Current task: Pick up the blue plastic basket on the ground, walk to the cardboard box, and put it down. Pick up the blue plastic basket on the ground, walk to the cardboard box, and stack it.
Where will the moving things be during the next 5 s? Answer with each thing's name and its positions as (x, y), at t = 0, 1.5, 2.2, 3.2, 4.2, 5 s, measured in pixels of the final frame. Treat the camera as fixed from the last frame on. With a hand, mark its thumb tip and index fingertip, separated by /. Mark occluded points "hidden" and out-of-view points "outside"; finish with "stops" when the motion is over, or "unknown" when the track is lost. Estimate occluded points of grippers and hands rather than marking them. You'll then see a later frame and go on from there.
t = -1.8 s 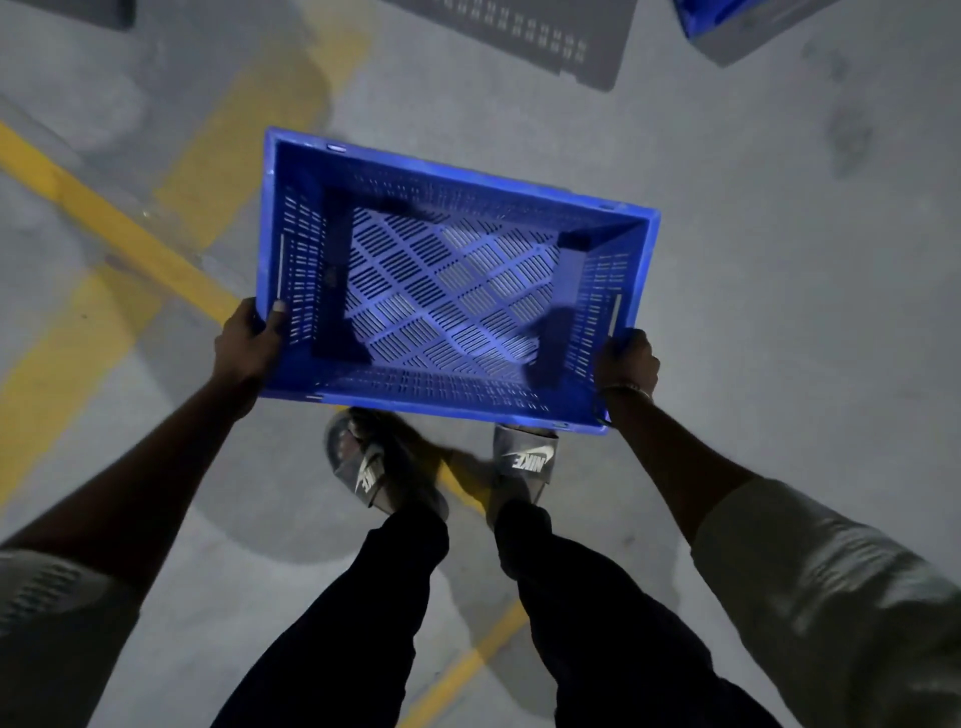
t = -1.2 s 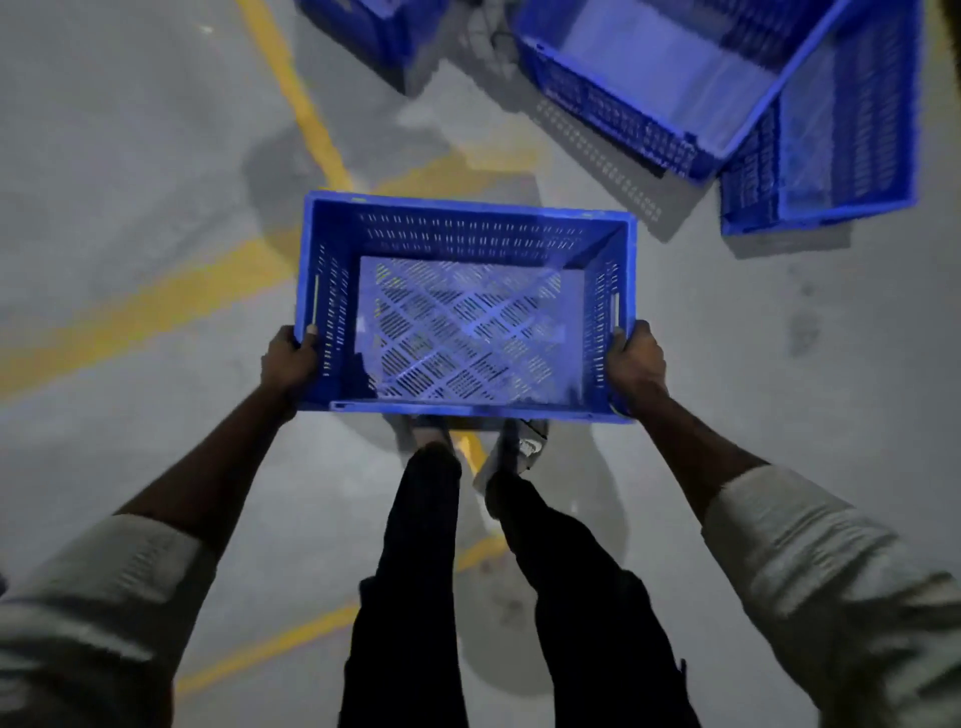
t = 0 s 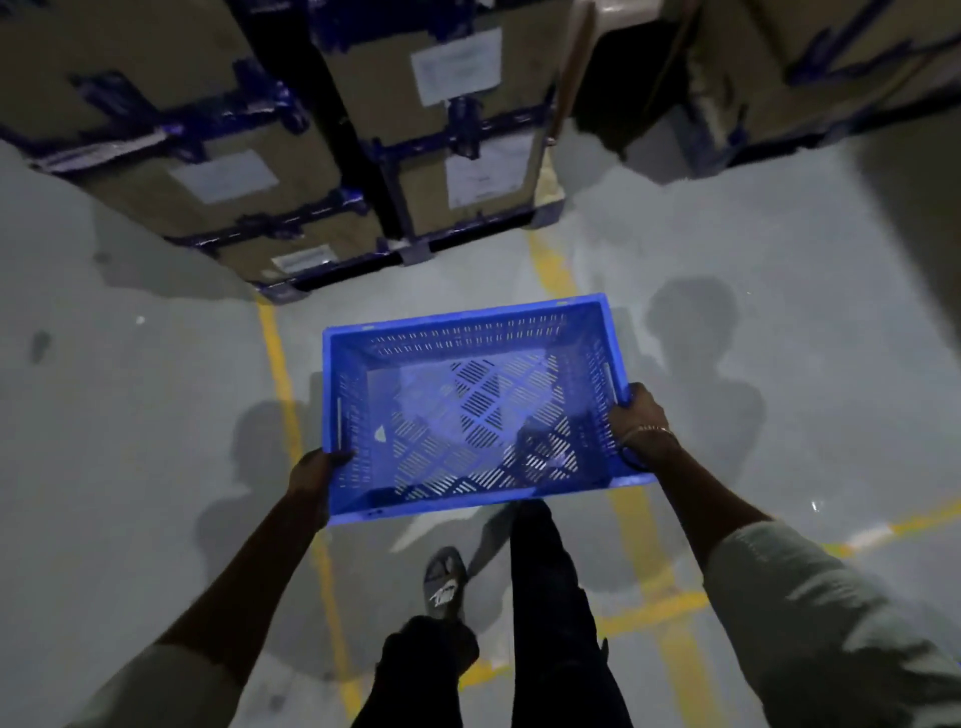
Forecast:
blue plastic basket with lattice bottom: (480, 408) (437, 328) (436, 325) (454, 324) stops
left hand: (353, 467)/(350, 463) (365, 357)/(362, 359) (371, 357)/(349, 337) (523, 434)/(539, 400) outside outside
right hand: (612, 412)/(621, 403) (511, 318)/(515, 306) (509, 318)/(511, 289) (611, 466)/(626, 455) outside outside

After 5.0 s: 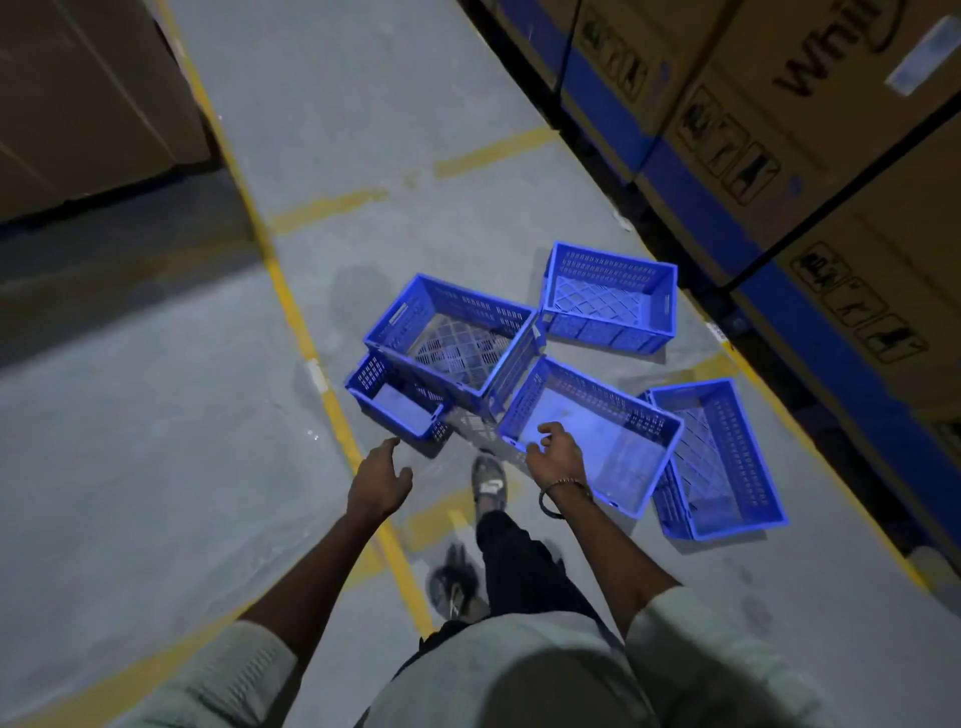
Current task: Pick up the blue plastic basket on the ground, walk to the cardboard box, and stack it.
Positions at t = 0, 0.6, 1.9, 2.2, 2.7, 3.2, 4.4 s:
blue plastic basket with gray lattice bottom: (455, 345) (455, 345) (458, 343) (459, 335) (450, 302) (377, 346) outside
left hand: (408, 472)/(394, 444) (373, 335)/(364, 321) (389, 316)/(379, 319) (387, 310)/(373, 314) (351, 286)/(337, 296) (260, 409)/(257, 430) outside
right hand: (530, 448)/(539, 434) (501, 332)/(510, 328) (504, 365)/(524, 356) (514, 356)/(536, 352) (545, 316)/(560, 304) (480, 296)/(480, 274) outside

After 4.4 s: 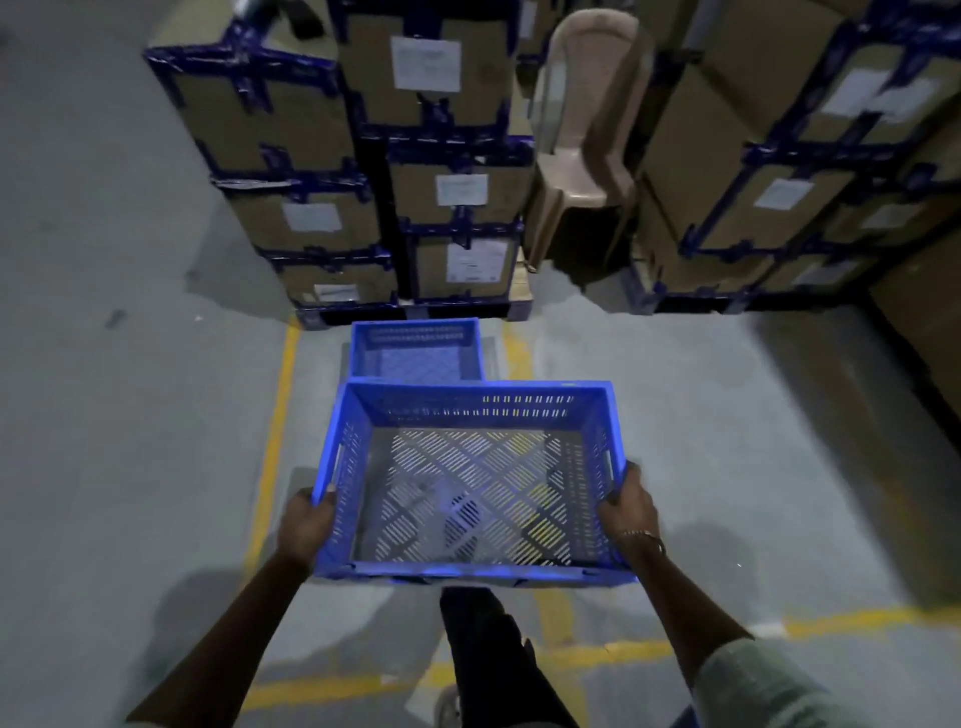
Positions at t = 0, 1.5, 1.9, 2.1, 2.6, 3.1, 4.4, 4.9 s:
blue plastic basket with gray lattice bottom: (473, 480) (401, 339) (398, 345) (395, 349) (406, 347) stops
left hand: (332, 495)/(331, 511) (335, 344)/(334, 337) (315, 347)/(332, 340) unknown
right hand: (601, 497)/(618, 476) (469, 338)/(474, 330) (469, 347)/(475, 348) (466, 354)/(468, 355) (480, 347)/(480, 345) (484, 353)/(484, 351) (466, 366)/(478, 359) (466, 367)/(474, 363)

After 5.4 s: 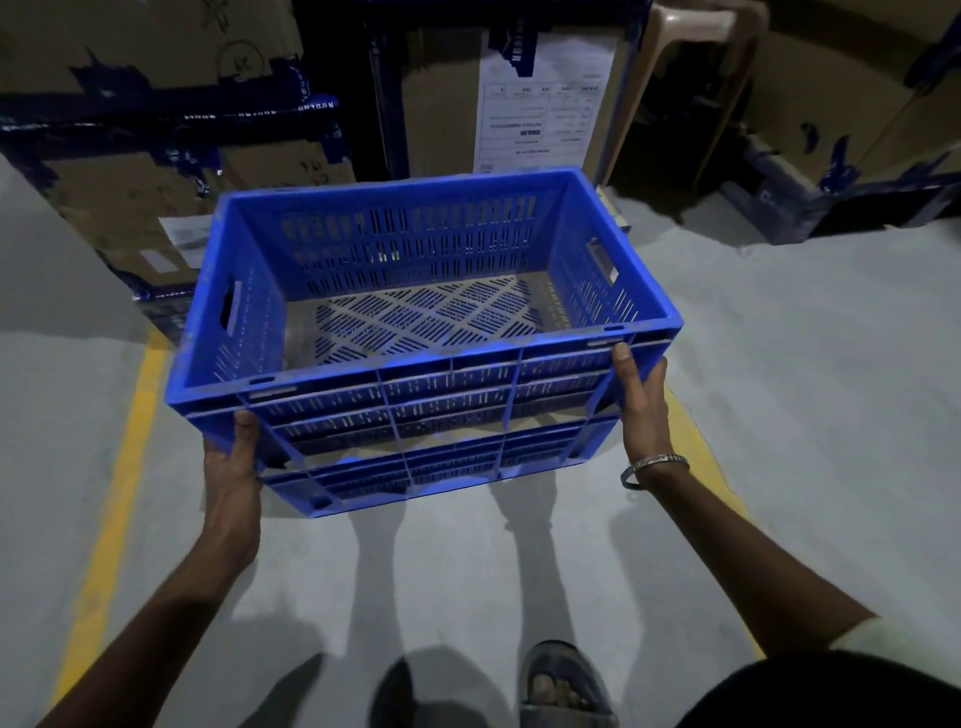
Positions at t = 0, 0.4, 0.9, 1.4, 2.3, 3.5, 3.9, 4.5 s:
blue plastic basket with gray lattice bottom: (425, 312) (428, 315) (413, 290) stops
left hand: (243, 404)/(246, 391) (298, 460)/(244, 464) (841, 681)/(535, 392) unknown
right hand: (624, 348)/(635, 339) (623, 349)/(635, 360) outside unknown

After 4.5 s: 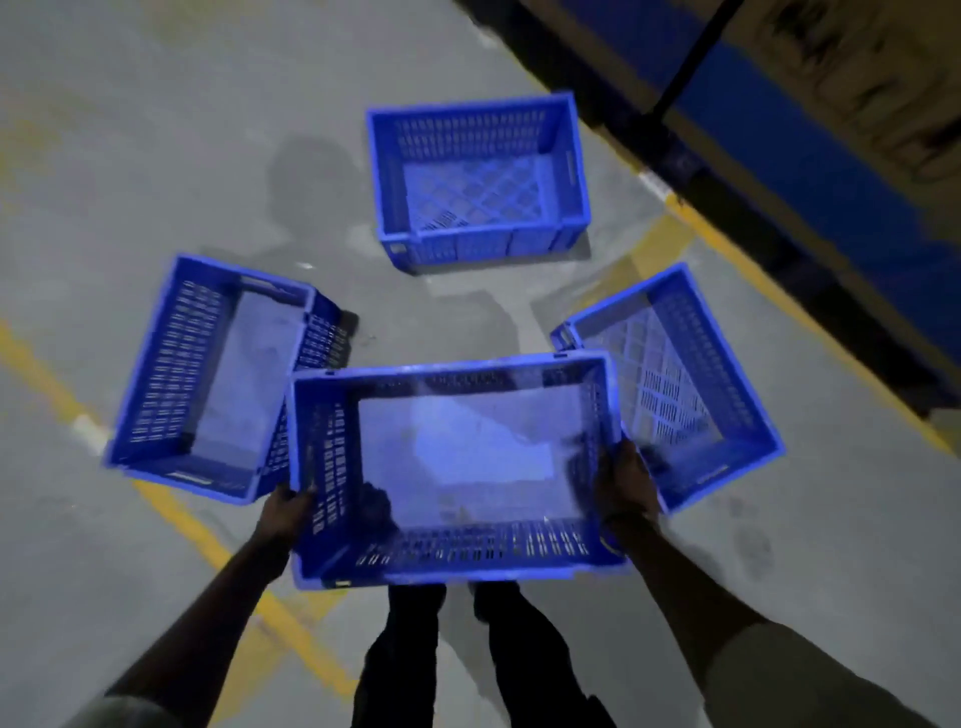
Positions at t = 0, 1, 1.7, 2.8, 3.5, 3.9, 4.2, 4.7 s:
blue plastic basket with solid bottom: (455, 468) outside outside outside outside outside outside outside
left hand: (314, 495)/(321, 488) outside outside outside outside outside outside outside
right hand: (605, 454)/(616, 454) outside outside outside outside outside outside outside

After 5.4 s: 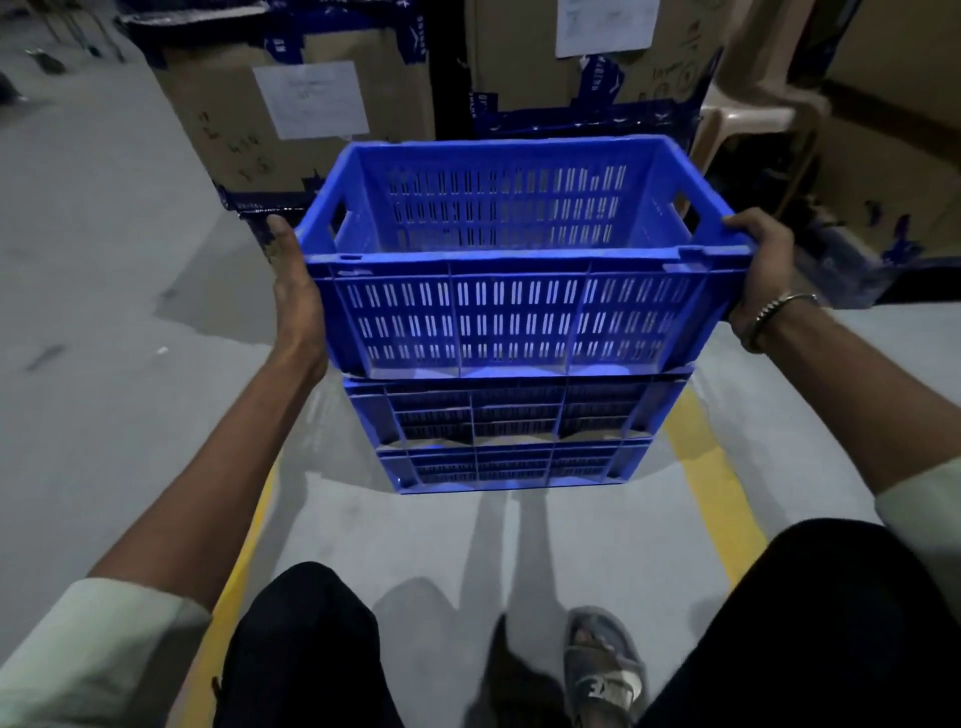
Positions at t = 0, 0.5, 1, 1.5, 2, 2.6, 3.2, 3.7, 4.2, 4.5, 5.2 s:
blue plastic basket with solid bottom: (518, 255) (521, 255) (519, 259) (489, 258) (514, 256) (516, 259) (510, 259) (506, 258) (507, 251) (508, 206) outside
left hand: (282, 224)/(340, 241) (307, 229)/(346, 245) (302, 233)/(333, 251) (267, 235)/(312, 250) (296, 236)/(338, 252) (310, 245)/(328, 252) (291, 236)/(322, 247) (299, 243)/(320, 255) (371, 239)/(376, 217) (393, 241)/(396, 254) unknown
right hand: (726, 221)/(698, 241) (730, 216)/(704, 236) (729, 225)/(701, 240) (698, 218)/(673, 232) (725, 216)/(703, 231) (729, 221)/(705, 235) (722, 223)/(701, 235) (721, 222)/(705, 238) (702, 219)/(690, 232) (706, 210)/(688, 224) unknown

